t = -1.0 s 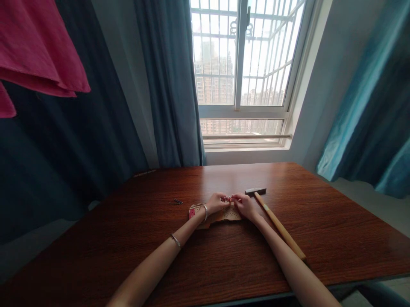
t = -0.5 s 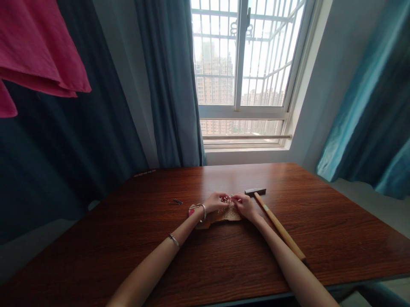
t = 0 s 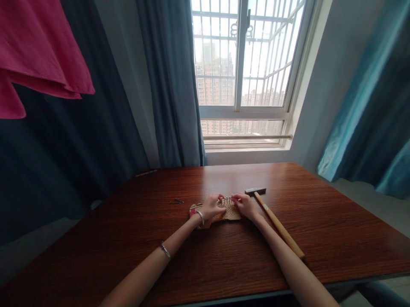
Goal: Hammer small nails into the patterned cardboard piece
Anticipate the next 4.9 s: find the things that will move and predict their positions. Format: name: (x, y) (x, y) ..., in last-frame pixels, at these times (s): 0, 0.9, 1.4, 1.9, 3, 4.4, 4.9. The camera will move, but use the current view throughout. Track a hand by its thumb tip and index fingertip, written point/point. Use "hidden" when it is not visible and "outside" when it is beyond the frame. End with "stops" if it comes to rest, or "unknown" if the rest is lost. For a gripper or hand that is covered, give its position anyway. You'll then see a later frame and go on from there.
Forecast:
right hand: (234, 199)/(231, 200) (234, 199)/(231, 201) (234, 199)/(231, 201) (234, 199)/(231, 200) (234, 200)/(231, 202) (266, 211)/(269, 210) (262, 203)/(259, 199)

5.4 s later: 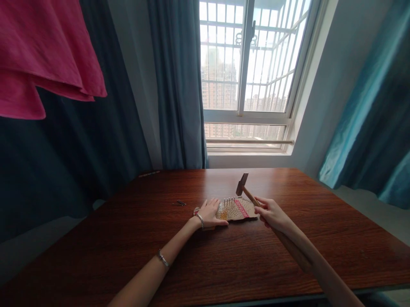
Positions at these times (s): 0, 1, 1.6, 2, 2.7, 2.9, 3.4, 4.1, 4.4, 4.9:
wooden-handled hammer: (265, 214) (259, 215) (261, 216) (258, 212) (260, 213) (261, 214) (261, 215) (261, 212) (257, 212) (256, 213)
left hand: (227, 225)/(222, 201) (227, 225)/(223, 202) (227, 225)/(224, 203) (232, 211)/(229, 198) (236, 203)/(233, 201) (237, 204)/(236, 201) (236, 204)/(235, 205) (238, 208)/(239, 202) (240, 206)/(240, 202) (240, 203)/(240, 202)
right hand: (254, 209)/(249, 201) (249, 209)/(244, 205) (250, 211)/(245, 204) (251, 204)/(249, 194) (254, 207)/(252, 196) (255, 208)/(254, 195) (256, 209)/(255, 196) (254, 202)/(255, 194) (251, 204)/(253, 196) (250, 206)/(251, 198)

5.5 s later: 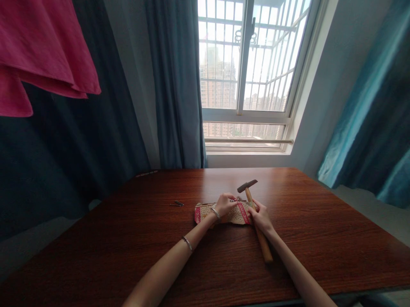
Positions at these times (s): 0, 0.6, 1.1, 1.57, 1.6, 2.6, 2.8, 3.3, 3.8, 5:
wooden-handled hammer: (256, 214) (256, 215) (257, 215) (266, 212) (266, 212) (261, 214) stops

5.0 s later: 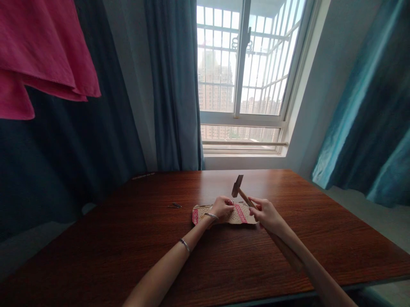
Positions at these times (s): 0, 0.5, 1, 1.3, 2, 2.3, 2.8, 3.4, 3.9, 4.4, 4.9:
wooden-handled hammer: (259, 215) (258, 217) (258, 216) (258, 216) (266, 213) (267, 215) (266, 217) (264, 219) (263, 218) (264, 217) (272, 209)
left hand: (234, 207)/(233, 207) (234, 207)/(233, 208) (234, 208)/(233, 208) (233, 208)/(233, 208) (224, 202)/(226, 189) (222, 211)/(222, 204) (224, 206)/(223, 205) (223, 206)/(223, 207) (228, 208)/(226, 204) (231, 206)/(229, 205) (221, 220)/(221, 204)
right hand: (250, 209)/(245, 198) (249, 211)/(242, 200) (249, 210)/(242, 202) (249, 211)/(242, 203) (258, 204)/(259, 196) (259, 204)/(261, 199) (259, 207)/(261, 202) (257, 210)/(259, 203) (256, 211)/(258, 204) (256, 211)/(253, 197) (266, 206)/(265, 197)

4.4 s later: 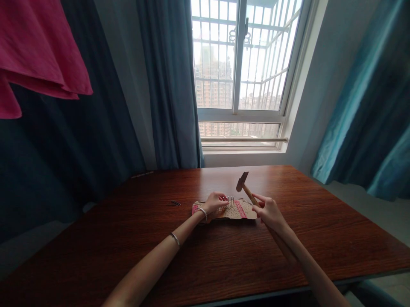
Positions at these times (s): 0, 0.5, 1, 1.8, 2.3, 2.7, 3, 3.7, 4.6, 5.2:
wooden-handled hammer: (261, 213) (270, 205) (281, 211) stops
small dark nail: hidden hidden hidden hidden (175, 205) (175, 205) (175, 205) (178, 206) (220, 228) (238, 194)
left hand: (229, 203)/(228, 202) (219, 217)/(220, 201) (214, 223)/(215, 200) (214, 223)/(214, 201) (214, 224)/(214, 199) (183, 199)/(183, 200) (168, 208)/(170, 208) (173, 207)/(175, 210) (216, 233)/(219, 232) (214, 198)/(218, 188)
right hand: (254, 207)/(251, 193) (264, 202)/(263, 193) (277, 207)/(274, 197) (277, 207)/(275, 201) (277, 208)/(274, 201) (279, 208)/(277, 197) (274, 212)/(269, 202) (262, 219)/(257, 214) (222, 231)/(221, 232) (238, 196)/(237, 197)

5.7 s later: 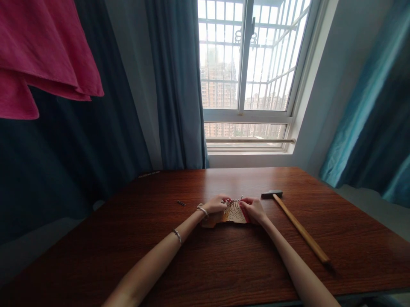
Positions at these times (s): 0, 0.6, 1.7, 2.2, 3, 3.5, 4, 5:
left hand: (227, 207)/(233, 203) (233, 212)/(235, 202) (237, 206)/(236, 202) (229, 207)/(230, 197) (236, 207)/(235, 203) (238, 205)/(237, 203) stops
right hand: (241, 202)/(240, 203) (242, 203)/(240, 205) (241, 205)/(239, 204) (241, 206)/(239, 205) (241, 206)/(239, 205) (241, 205)/(239, 205) (241, 205)/(239, 205) (285, 214)/(288, 210)

